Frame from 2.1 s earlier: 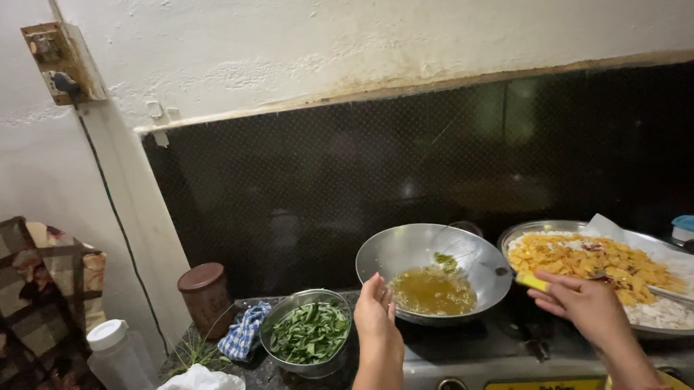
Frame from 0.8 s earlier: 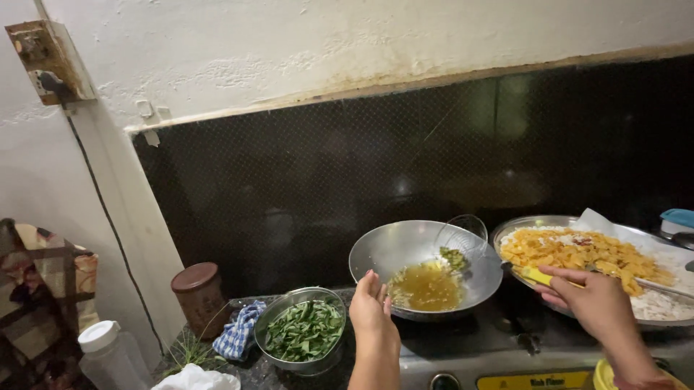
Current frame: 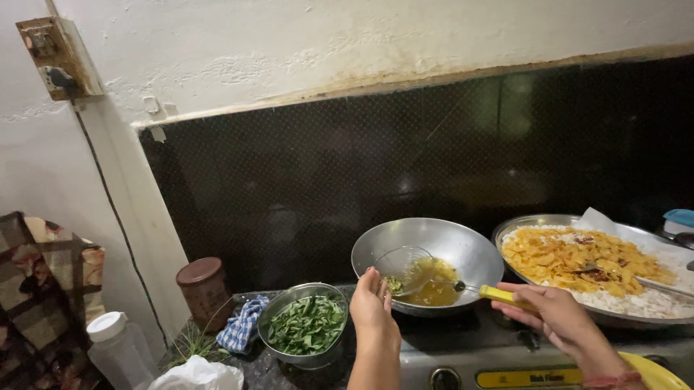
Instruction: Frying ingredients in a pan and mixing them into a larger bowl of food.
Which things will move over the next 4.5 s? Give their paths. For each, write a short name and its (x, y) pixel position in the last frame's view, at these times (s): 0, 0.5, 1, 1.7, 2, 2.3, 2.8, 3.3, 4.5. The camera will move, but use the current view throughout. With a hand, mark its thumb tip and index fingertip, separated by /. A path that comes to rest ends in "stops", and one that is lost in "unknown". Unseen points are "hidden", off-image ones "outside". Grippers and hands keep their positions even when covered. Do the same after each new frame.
wire skimmer with yellow handle: (453, 285) (500, 256) (472, 283) (492, 261) (474, 265) (454, 276) (491, 263) (484, 281) (464, 271)
clump of fried green chili bits: (395, 285) (449, 258) (417, 285) (444, 260) (429, 265) (402, 278) (433, 266) (417, 281) (411, 276)
right hand: (520, 286)/(503, 286) (555, 267)/(546, 264) (535, 283)/(525, 282) (548, 275)/(537, 272) (522, 277)/(513, 270) (516, 285)/(504, 283) (557, 271)/(544, 272) (554, 286)/(542, 285) (518, 279)/(507, 275)

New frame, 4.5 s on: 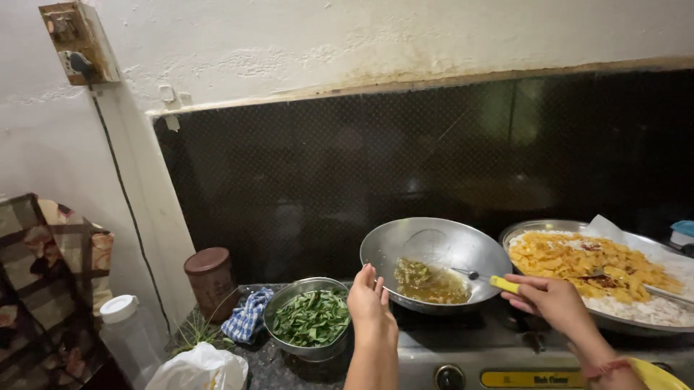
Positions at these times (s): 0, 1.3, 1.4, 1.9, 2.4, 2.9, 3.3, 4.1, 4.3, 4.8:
wire skimmer with yellow handle: (466, 272) (466, 259) (461, 268) (456, 260) (453, 265) (467, 268) (459, 270) (454, 278) (455, 266) (450, 272)
clump of fried green chili bits: (413, 274) (410, 232) (410, 244) (418, 233) (413, 239) (426, 243) (417, 244) (413, 249) (414, 233) (409, 243)
left hand: (365, 268)/(370, 265) (459, 289)/(468, 287) (479, 297)/(496, 298) (486, 291)/(486, 301) (487, 297)/(481, 298) (503, 296)/(501, 309) (495, 300)/(493, 309) (488, 313)/(484, 316) (487, 306)/(485, 304) (484, 311)/(484, 314)
right hand: (520, 281)/(509, 277) (530, 297)/(512, 285) (521, 305)/(506, 293) (498, 307)/(487, 290) (495, 315)/(482, 296) (525, 317)/(503, 296) (512, 325)/(494, 298) (503, 336)/(490, 307) stops

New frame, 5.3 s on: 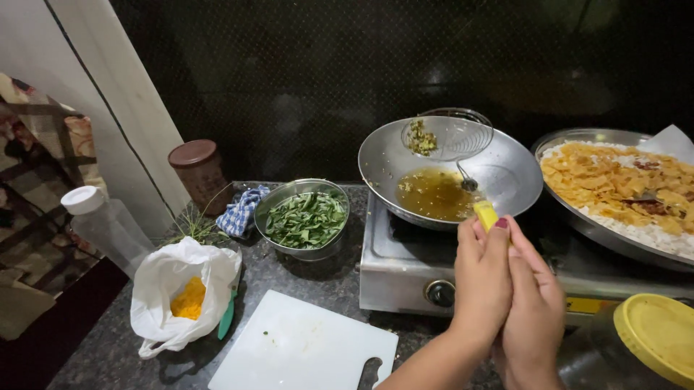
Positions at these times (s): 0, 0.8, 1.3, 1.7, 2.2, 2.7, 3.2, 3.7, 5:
wire skimmer with yellow handle: (465, 178) (460, 189) (456, 182) (458, 179) (462, 178) (456, 192) (457, 186) (457, 186) (459, 193)
clump of fried green chili bits: (421, 138) (416, 150) (413, 138) (413, 135) (417, 130) (413, 154) (414, 142) (412, 139) (414, 157)
left hand: (498, 224)/(492, 223) (488, 237)/(487, 229) (488, 233)/(483, 224) (493, 231)/(487, 222) (492, 231)/(485, 222) (489, 235)/(484, 233) (486, 235)/(482, 226) (486, 238)/(479, 227) (492, 238)/(486, 232)
right hand: (515, 249)/(504, 220) (504, 263)/(493, 232) (502, 264)/(492, 230) (506, 259)/(496, 227) (510, 261)/(500, 227) (501, 264)/(491, 235) (499, 265)/(488, 233) (501, 269)/(490, 236) (507, 267)/(493, 238)

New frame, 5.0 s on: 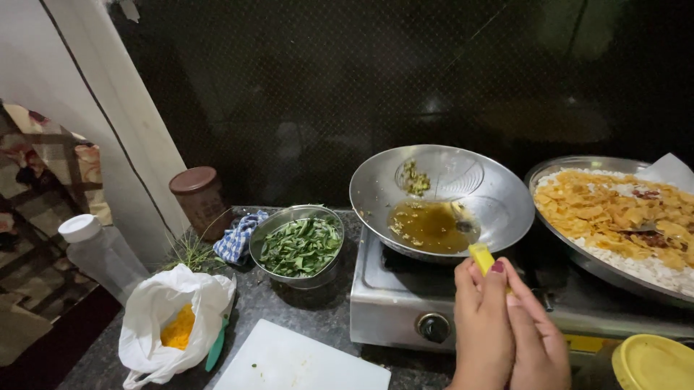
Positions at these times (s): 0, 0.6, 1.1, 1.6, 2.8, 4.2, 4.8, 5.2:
wire skimmer with yellow handle: (461, 218) (466, 213) (467, 224) (472, 220) (475, 223) (692, 195) outside outside
clump of fried green chili bits: (414, 180) (421, 163) (423, 181) (425, 174) (433, 176) (640, 131) outside outside
left hand: (496, 267)/(490, 259) (500, 269)/(496, 258) (500, 274)/(495, 263) (505, 274)/(499, 262) (508, 276)/(500, 264) (554, 214)/(553, 204) (628, 220)/(627, 213) (617, 218)/(611, 210)
right hand: (512, 298)/(498, 265) (515, 304)/(504, 266) (515, 307)/(506, 273) (520, 313)/(509, 276) (523, 312)/(514, 275) outside outside outside

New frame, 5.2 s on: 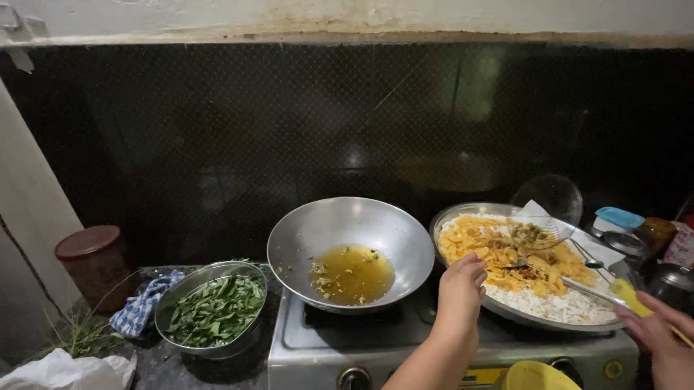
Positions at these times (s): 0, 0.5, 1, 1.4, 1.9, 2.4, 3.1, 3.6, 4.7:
wire skimmer with yellow handle: (588, 258) (591, 249) (549, 229) (426, 239) (388, 259) (400, 263) (400, 279) (449, 250) (396, 258)
clump of fried green chili bits: (528, 234) (506, 251) stops
left hand: (477, 263)/(476, 254) (468, 265)/(466, 254) (427, 251)/(434, 239) (291, 228)/(294, 215) (260, 242)/(264, 233) (256, 252)/(262, 241) (248, 255)/(257, 245) (246, 261)/(254, 251) (246, 268)/(253, 256)
right hand: (658, 313)/(641, 303) (634, 320)/(629, 300) (622, 295)/(621, 275) (477, 270)/(472, 259) (449, 277)/(440, 270) (473, 282)/(464, 279) (479, 286)/(466, 285) (519, 264)/(505, 258) (455, 273)/(448, 267)

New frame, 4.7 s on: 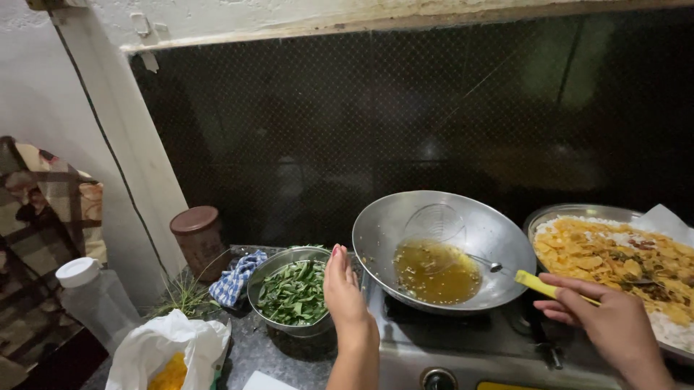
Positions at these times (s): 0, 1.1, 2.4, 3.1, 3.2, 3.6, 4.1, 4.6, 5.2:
wire skimmer with yellow handle: (486, 262) (476, 266) (480, 267) (462, 267) (452, 265) (428, 264) (416, 263) (418, 259) (407, 261)
steel perforated spoon: outside outside outside outside outside outside (680, 268) (665, 237) (634, 216)
left hand: (334, 258)/(338, 246) (334, 261)/(339, 250) (505, 300)/(498, 292) (478, 298)/(483, 293) (466, 299)/(471, 291) (435, 288)/(442, 289) (420, 287)/(426, 290) (420, 279)/(428, 285) (407, 282)/(399, 281)
right hand: (561, 287)/(550, 279) (568, 295)/(549, 290) (573, 318)/(550, 303) (540, 325)/(523, 306) (607, 306)/(598, 291) outside outside outside (688, 259)/(677, 240)

